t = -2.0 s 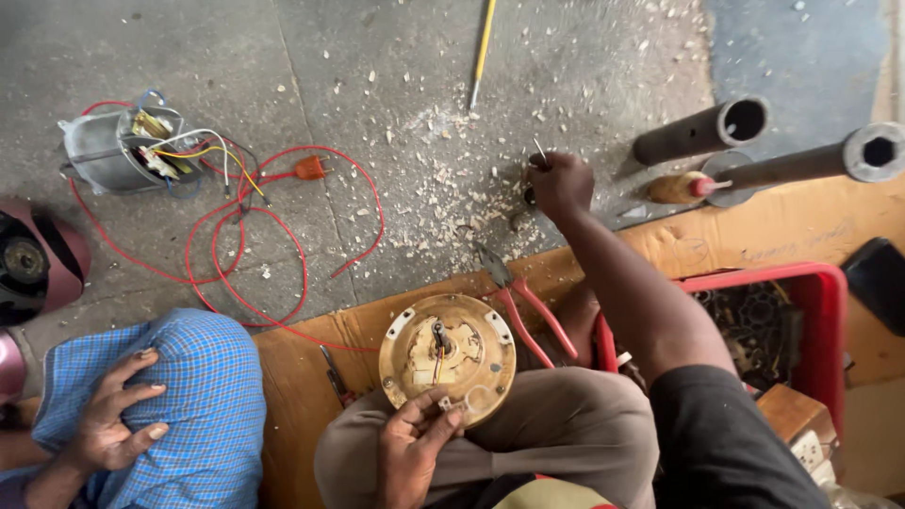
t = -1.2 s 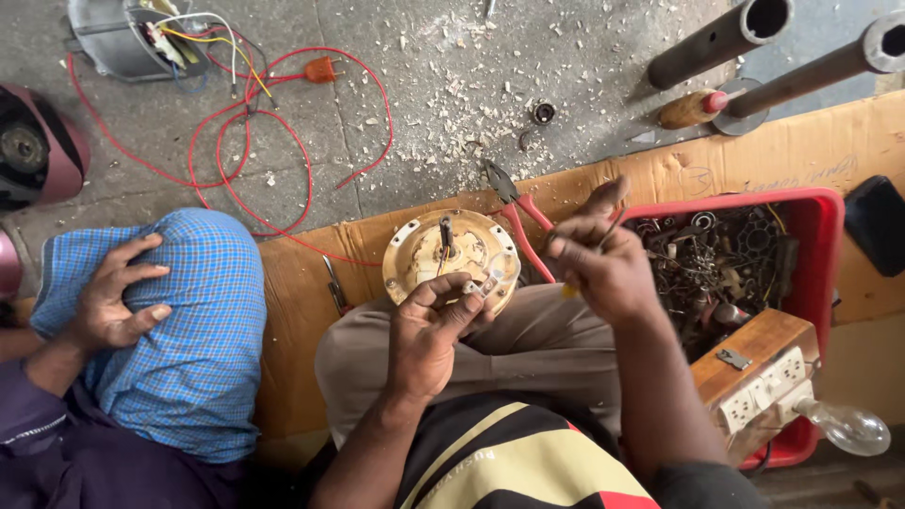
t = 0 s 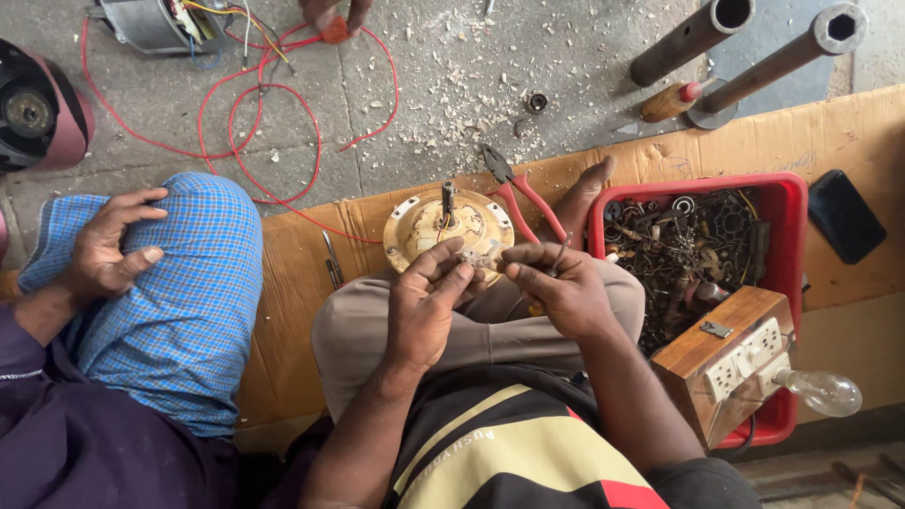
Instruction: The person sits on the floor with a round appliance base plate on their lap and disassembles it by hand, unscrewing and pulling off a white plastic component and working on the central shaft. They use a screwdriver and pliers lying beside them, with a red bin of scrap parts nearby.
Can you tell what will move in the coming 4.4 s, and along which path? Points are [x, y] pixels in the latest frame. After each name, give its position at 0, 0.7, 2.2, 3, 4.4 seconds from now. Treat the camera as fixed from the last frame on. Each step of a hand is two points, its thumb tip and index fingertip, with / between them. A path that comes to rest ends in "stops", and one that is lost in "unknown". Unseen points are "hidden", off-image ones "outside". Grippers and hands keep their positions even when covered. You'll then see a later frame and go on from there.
small yellow-handled screwdriver: [546, 283] [543, 260] [553, 282] [522, 244] [499, 201]
small white plastic terminal connector: [478, 260] [494, 263] [525, 257] [482, 248] [466, 221]
left hand: [465, 269]/[465, 244] [477, 276]/[482, 255] [466, 196]/[445, 194] [467, 195]/[459, 179] [460, 227]/[447, 214]
right hand: [515, 271]/[507, 259] [502, 275]/[511, 243] [533, 269]/[530, 251] [489, 253]/[486, 235] [453, 213]/[459, 177]

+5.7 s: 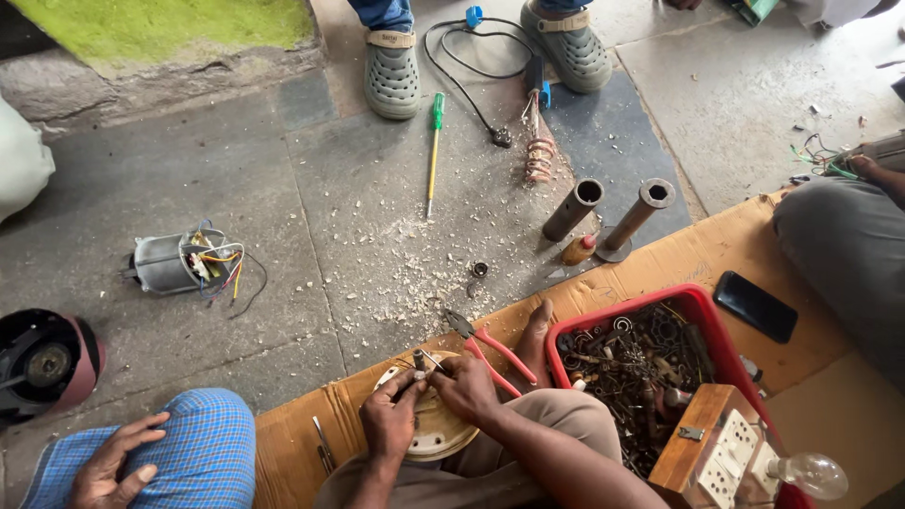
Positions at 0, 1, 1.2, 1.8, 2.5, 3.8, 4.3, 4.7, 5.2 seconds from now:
small yellow-handled screwdriver: [443, 370] [440, 366] [437, 369] [439, 362] [477, 386] [469, 390] stops
right hand: [429, 371]/[433, 370] [419, 375]/[430, 372] [420, 372]/[429, 370] [423, 374]/[432, 372] [471, 391]/[470, 374] [469, 383]/[478, 392] [460, 385]/[460, 388] [452, 393]/[455, 378] [440, 375]/[444, 393]

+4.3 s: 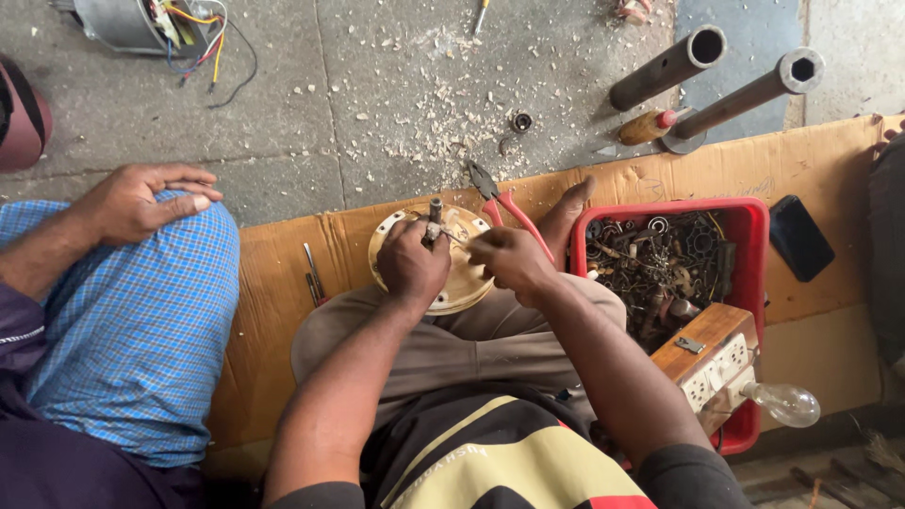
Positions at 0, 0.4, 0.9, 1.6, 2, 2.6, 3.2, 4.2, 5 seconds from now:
round cream fan motor housing with shaft: [433, 259] [431, 260] [429, 262] [419, 263] [424, 258] [428, 256] [430, 259] [432, 252] [445, 238]
small yellow-handled screwdriver: [472, 250] [474, 249] [474, 255] [453, 258] [460, 245] [462, 244] [464, 242] hidden [517, 201]
left hand: [445, 233]/[432, 223] [444, 232]/[430, 224] [441, 231]/[429, 220] [426, 237]/[410, 230] [434, 225]/[422, 222] [440, 227]/[426, 217] [446, 229]/[432, 220] [355, 178]/[346, 181] [460, 166]/[460, 168]
right hand: [467, 243]/[464, 247] [457, 250]/[463, 236] [450, 229]/[449, 249] [436, 232]/[436, 250] [449, 245]/[453, 232] [452, 247]/[457, 225] [456, 238]/[461, 236] [495, 261]/[484, 250] [476, 205]/[468, 213]

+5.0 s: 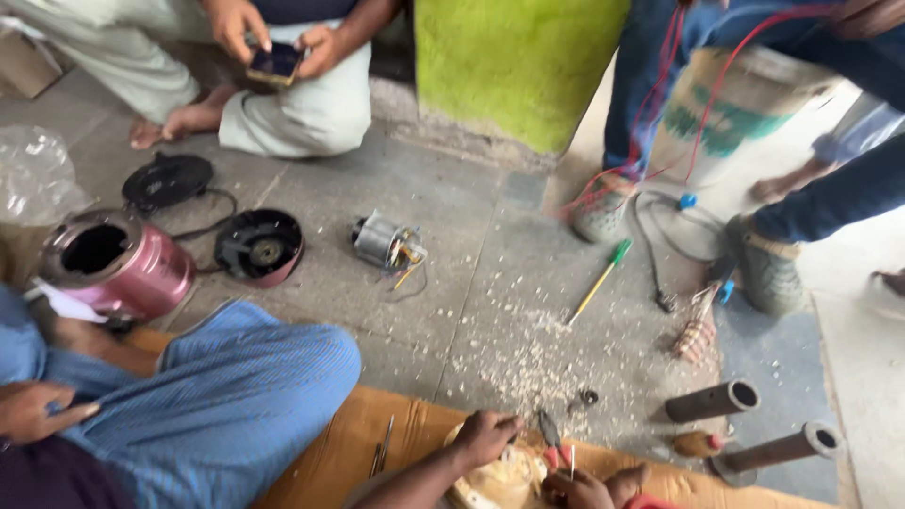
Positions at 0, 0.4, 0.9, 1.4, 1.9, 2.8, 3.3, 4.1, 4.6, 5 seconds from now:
small yellow-handled screwdriver: [571, 467] [574, 468] [578, 473] [574, 484] [569, 495] [558, 492] [522, 472] [549, 467] [562, 466] [562, 477]
left hand: [531, 415]/[527, 418] [554, 445]/[520, 458] [476, 411]/[451, 410] [457, 421]/[460, 429] [495, 432]/[491, 425] [491, 448]/[492, 440] [493, 438]/[498, 437] [513, 432]/[508, 422] [520, 419]/[515, 415] [518, 417]/[513, 415]
right hand: [534, 454]/[523, 460] [540, 450]/[533, 451] [551, 459]/[546, 454] [555, 477]/[552, 473] [550, 468]/[546, 469] [537, 460]/[530, 467] [494, 451]/[491, 472] [507, 455]/[506, 476] [517, 452]/[512, 469] [522, 463]/[520, 478]

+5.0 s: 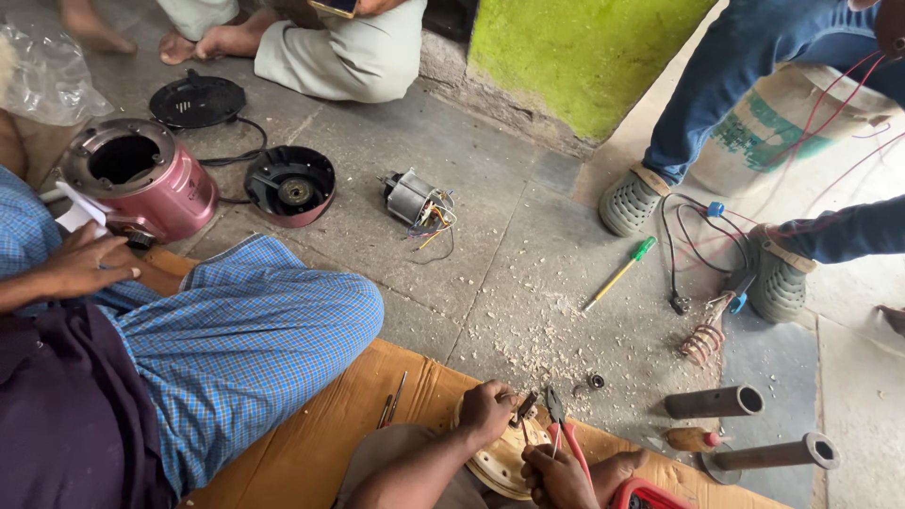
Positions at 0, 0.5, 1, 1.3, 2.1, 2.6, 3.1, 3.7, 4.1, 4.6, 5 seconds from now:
small yellow-handled screwdriver: [553, 455] [599, 476] [592, 464] [575, 448] hidden hidden hidden [537, 369] stops
white cylindrical capacitor with wires: hidden hidden hidden hidden hidden hidden [195, 2] outside outside outside outside
left hand: [520, 393]/[515, 390] [516, 406]/[509, 401] [507, 405]/[492, 390] [484, 349]/[471, 342] [525, 265]/[404, 145] [518, 264]/[368, 129] outside outside outside [432, 500]/[436, 499] [307, 322]/[305, 322]
right hand: [520, 436]/[515, 450] [588, 428]/[584, 434] [572, 432]/[567, 436] [553, 411]/[547, 412] [588, 236]/[611, 148] [588, 240]/[636, 134] [582, 244]/[596, 167] outside/[492, 480] outside outside outside

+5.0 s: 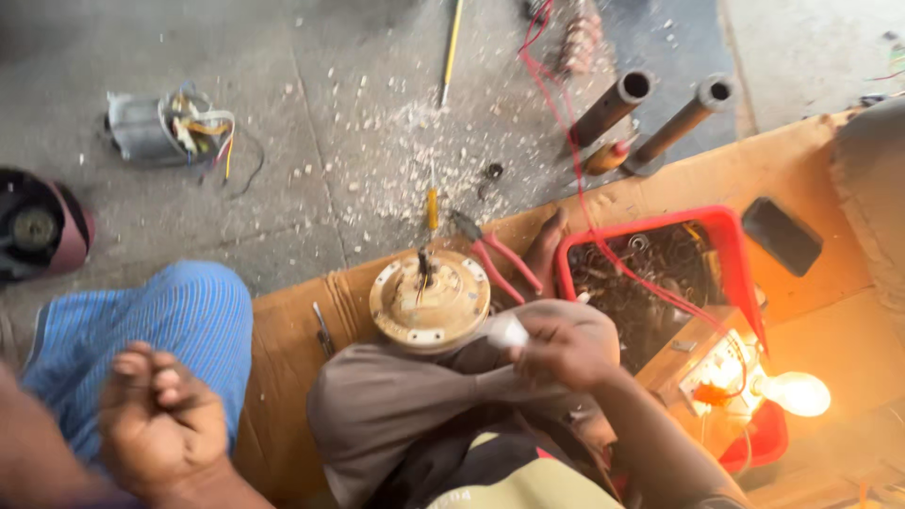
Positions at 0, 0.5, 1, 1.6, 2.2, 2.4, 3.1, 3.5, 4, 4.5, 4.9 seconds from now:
white cylindrical capacitor with wires: [508, 334] [447, 353] [409, 275] [411, 275] [412, 264] [411, 265] [406, 269] stops
left hand: [146, 360]/[146, 360] [450, 367]/[438, 337] [409, 269]/[411, 267] [416, 262]/[412, 268] [422, 261]/[414, 262] [420, 265]/[414, 265] [410, 298]/[401, 292] [399, 311]/[392, 308] [389, 286]/[383, 283] [390, 279]/[387, 278] [376, 291]/[378, 293]
right hand: [505, 352]/[498, 347] [460, 366]/[450, 332] [424, 261]/[423, 245] [421, 262]/[418, 245] [418, 260]/[414, 242] [418, 260]/[414, 242] [417, 262]/[414, 245] stops

